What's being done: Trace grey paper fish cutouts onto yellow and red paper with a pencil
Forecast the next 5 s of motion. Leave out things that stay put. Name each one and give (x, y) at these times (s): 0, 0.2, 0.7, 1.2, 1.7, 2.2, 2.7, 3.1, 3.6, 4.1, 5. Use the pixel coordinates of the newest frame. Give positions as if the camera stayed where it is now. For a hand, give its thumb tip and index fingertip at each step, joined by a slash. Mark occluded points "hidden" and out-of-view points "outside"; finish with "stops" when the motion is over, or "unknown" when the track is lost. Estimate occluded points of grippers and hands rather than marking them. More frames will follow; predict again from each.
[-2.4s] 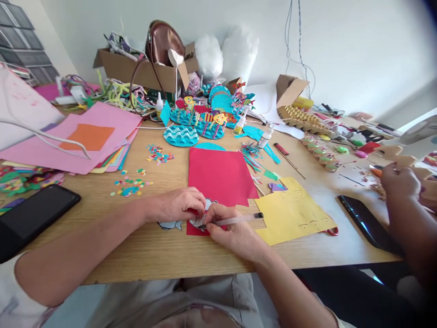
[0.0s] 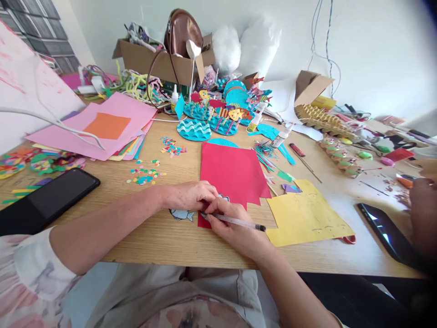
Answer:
translucent pen with black end: (235, 221) (236, 221) (247, 221) (246, 220) (250, 223) (255, 226) (254, 224) stops
slender grey paper fish with forked tail: (204, 215) (205, 215) (210, 215) (210, 215) (213, 217) (216, 217) stops
left hand: (208, 208)/(204, 215) (209, 208)/(205, 216) (208, 208)/(210, 217) (208, 209)/(210, 218) (211, 217)/(211, 217) (214, 220)/(210, 216) (216, 219)/(211, 217) (217, 218)/(212, 218) (217, 220)/(212, 224) stops
right hand: (211, 216)/(207, 219) (212, 218)/(208, 222) (223, 223)/(218, 227) (224, 223)/(220, 228) (226, 225)/(222, 229) (230, 228)/(227, 232) (230, 228)/(228, 230) (231, 229)/(229, 230) (231, 228)/(229, 229) (232, 228)/(230, 230) (228, 226)/(225, 229)

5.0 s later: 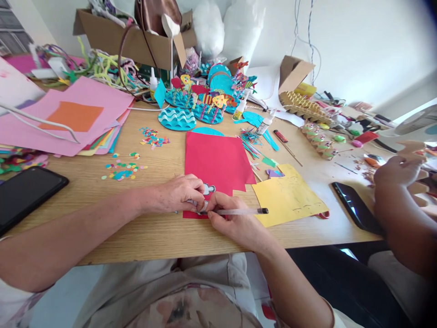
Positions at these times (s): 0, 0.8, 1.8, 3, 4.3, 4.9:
translucent pen with black end: (235, 211) (238, 211) (241, 205) (245, 207) (253, 209) (252, 209)
left hand: (201, 209)/(197, 213) (200, 208)/(197, 213) (203, 206)/(206, 211) (202, 205)/(207, 211) (203, 207)/(211, 210) (204, 207)/(211, 210)
right hand: (212, 214)/(209, 218) (216, 213)/(214, 216) (222, 209)/(217, 211) (223, 209)/(220, 211) (231, 210)/(230, 214) (230, 208)/(229, 212)

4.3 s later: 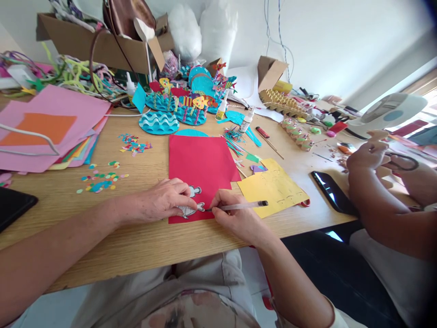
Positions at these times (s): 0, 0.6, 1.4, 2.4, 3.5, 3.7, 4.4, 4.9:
translucent pen with black end: (236, 207) (235, 206) (233, 205) (233, 202) (228, 201) (228, 201) (221, 201) (218, 202)
left hand: (188, 210)/(197, 212) (189, 210)/(197, 212) (190, 209)/(197, 212) (188, 211)/(198, 211) (189, 210)/(196, 211) (188, 210)/(194, 211) (186, 210)/(191, 207) (187, 211)/(189, 204)
right hand: (216, 210)/(215, 214) (215, 208)/(214, 212) (212, 207)/(211, 210) (214, 204)/(213, 208) (207, 203)/(207, 206) (208, 203)/(206, 206) (203, 203)/(201, 206) (198, 202)/(196, 205)

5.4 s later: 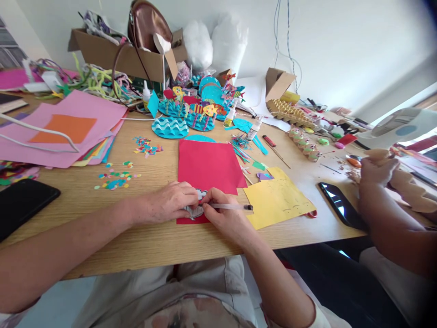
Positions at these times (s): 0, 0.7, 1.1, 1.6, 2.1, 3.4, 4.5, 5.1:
translucent pen with black end: (225, 206) (227, 206) (226, 206) (224, 206) (219, 204) (208, 199) (219, 206) (219, 225)
left hand: (195, 212)/(193, 211) (190, 215)/(198, 216) (188, 217)/(199, 215) (186, 218)/(199, 215) (185, 217)/(197, 218) (177, 224)/(193, 220) (178, 229)/(193, 219) (171, 193)/(180, 202)
right hand: (206, 206)/(204, 209) (208, 205)/(206, 209) (207, 205)/(207, 208) (205, 204)/(203, 207) (202, 205)/(200, 209) (192, 205)/(189, 207) (194, 200)/(193, 202) (198, 206)/(194, 208)

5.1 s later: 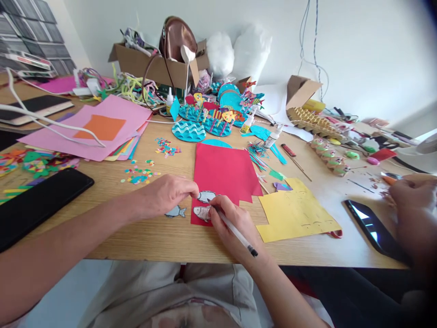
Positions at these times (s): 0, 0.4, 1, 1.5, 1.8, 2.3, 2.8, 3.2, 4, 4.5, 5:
translucent pen with black end: (234, 230) (235, 229) (250, 227) (227, 229) (225, 226) (222, 226) (224, 227) (230, 230) (253, 233) (239, 229) (253, 226)
slender grey paper fish with forked tail: (203, 213) (204, 213) (205, 214) (198, 212) (197, 211) (196, 212) (196, 212) (200, 212) (208, 215) (209, 214) (214, 202)
left hand: (189, 193)/(197, 203) (197, 199)/(199, 212) (198, 205)/(200, 219) (200, 206)/(197, 219) (199, 206)/(194, 218) (199, 207)/(194, 217) (200, 207)/(195, 220) (200, 205)/(198, 218) (198, 202)/(198, 218) (200, 203)/(201, 216) (209, 190)/(213, 188)
right hand: (214, 208)/(210, 209) (214, 208)/(211, 208) (221, 210)/(219, 210) (204, 217)/(199, 218) (202, 214)/(198, 214) (202, 213)/(198, 215) (202, 216)/(198, 218) (207, 220)/(203, 224) (230, 211)/(222, 211) (225, 216)/(217, 207) (232, 210)/(229, 200)

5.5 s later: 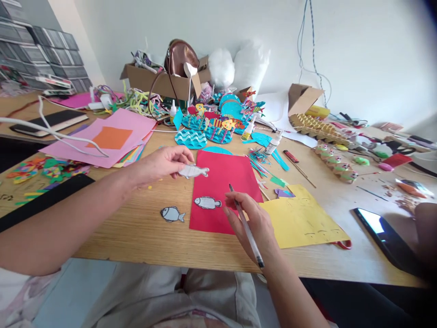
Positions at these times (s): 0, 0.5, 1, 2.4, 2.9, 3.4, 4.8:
translucent pen with black end: (246, 225) (249, 243) (254, 243) (233, 243) (257, 237) (237, 209) (231, 208)
slender grey paper fish with forked tail: (193, 171) (179, 167) hidden (176, 172) stops
left hand: (188, 169)/(193, 165) (174, 164)/(177, 165) (178, 178)/(183, 185) (192, 203)/(197, 213) (190, 191)/(200, 202) (194, 197)/(206, 209) (198, 194)/(206, 204)
right hand: (227, 208)/(224, 199) (230, 219)/(221, 215) (232, 222)/(225, 218) (218, 228)/(212, 225) (232, 220)/(228, 218) (220, 206)/(214, 201) (218, 202)/(210, 201)

